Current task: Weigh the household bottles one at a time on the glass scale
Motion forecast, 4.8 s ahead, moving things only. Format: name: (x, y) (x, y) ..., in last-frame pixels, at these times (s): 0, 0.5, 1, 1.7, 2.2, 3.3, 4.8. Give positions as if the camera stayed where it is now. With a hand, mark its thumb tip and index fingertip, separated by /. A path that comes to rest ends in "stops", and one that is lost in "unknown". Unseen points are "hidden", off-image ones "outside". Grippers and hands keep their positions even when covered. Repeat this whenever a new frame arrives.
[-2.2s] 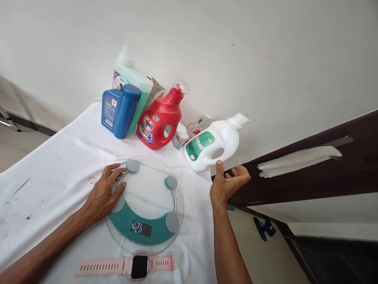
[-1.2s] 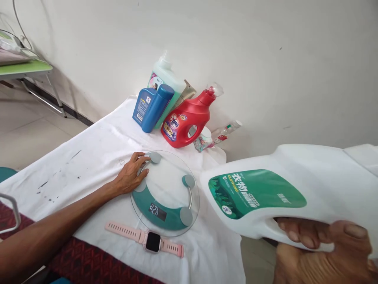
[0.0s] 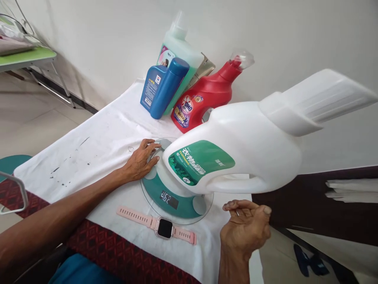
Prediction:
white detergent bottle with green label: (239, 150) (239, 150) (239, 150) (239, 150) (239, 150) (239, 150) (268, 93)
right hand: (270, 203)/(241, 202) (258, 200)/(235, 210) (245, 194)/(229, 207) (240, 193)/(226, 208) (235, 193)/(223, 205) (231, 192)/(219, 207) (327, 92)/(285, 136)

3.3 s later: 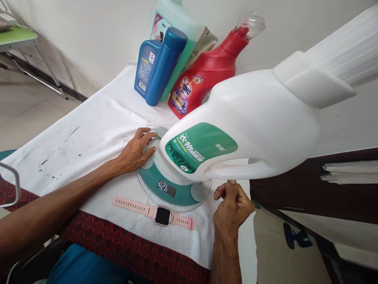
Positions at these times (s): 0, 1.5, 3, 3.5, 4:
white detergent bottle with green label: (249, 126) (284, 58) (147, 59) stops
right hand: (231, 179)/(218, 194) (374, 40)/(301, 111) (235, 101)/(245, 105) (237, 94)/(254, 94) unknown

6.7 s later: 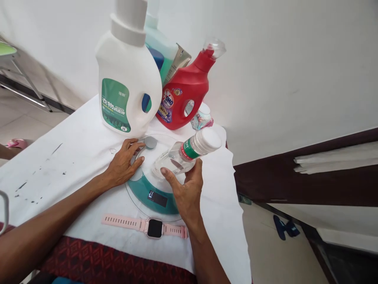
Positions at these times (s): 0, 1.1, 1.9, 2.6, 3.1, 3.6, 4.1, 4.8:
small clear bottle with white cap: (182, 155) (172, 102) (165, 103) stops
pink and blue wet wipes pack: (202, 118) (202, 118) (202, 118) (207, 117) (205, 163) (168, 191) (174, 184) (174, 184)
right hand: (160, 170)/(182, 152) (156, 110)/(170, 105) (218, 107)/(232, 105) (203, 112)/(211, 114) (200, 169)/(219, 156) (171, 205)/(185, 177) (229, 188)/(214, 176) (215, 185)/(209, 182)

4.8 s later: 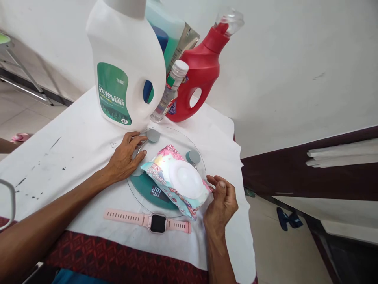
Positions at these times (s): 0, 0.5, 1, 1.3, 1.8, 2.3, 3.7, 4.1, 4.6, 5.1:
white detergent bottle with green label: (127, 65) (127, 65) (127, 65) (127, 65) (127, 65) (127, 65) (126, 73) (154, 19) (224, 158) hidden
pink and blue wet wipes pack: (178, 180) (178, 180) (173, 176) (177, 176) (247, 154) (203, 127) stops
right hand: (223, 181)/(215, 177) (222, 183)/(217, 177) (166, 195)/(189, 162) (177, 193)/(193, 175) (243, 158)/(258, 159) (197, 127)/(211, 127) (128, 65)/(143, 88) outside/(176, 54) (260, 174)/(258, 202) unknown

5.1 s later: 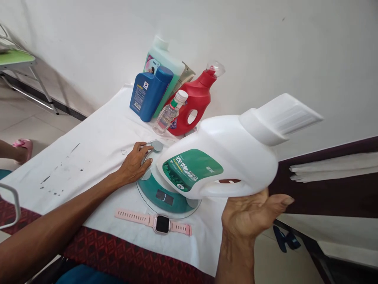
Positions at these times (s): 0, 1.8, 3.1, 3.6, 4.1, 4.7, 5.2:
white detergent bottle with green label: hidden (239, 155) (347, 199) (256, 125) (242, 119) (243, 116) (243, 116)
left hand: (150, 159)/(154, 149) (152, 158)/(155, 148) (155, 156)/(154, 148) (157, 155)/(158, 146) (156, 155)/(156, 147) (151, 156)/(155, 147) (150, 157)/(156, 147)

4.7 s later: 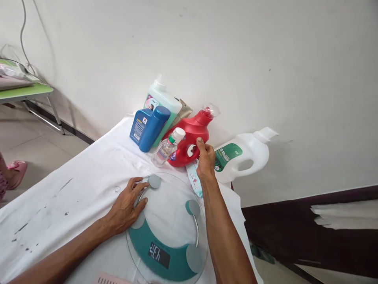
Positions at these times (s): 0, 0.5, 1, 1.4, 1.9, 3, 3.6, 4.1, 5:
red OMO detergent bottle: (191, 138) (192, 140) (273, 173) (232, 240) (218, 227) (219, 217) (217, 226) (209, 229) (304, 229)
right hand: (199, 137)/(201, 146) (204, 134)/(201, 150) (361, 200)/(297, 204) outside outside/(239, 269) (240, 252)/(234, 278) outside/(224, 249) outside/(235, 281) (355, 253)/(325, 264)

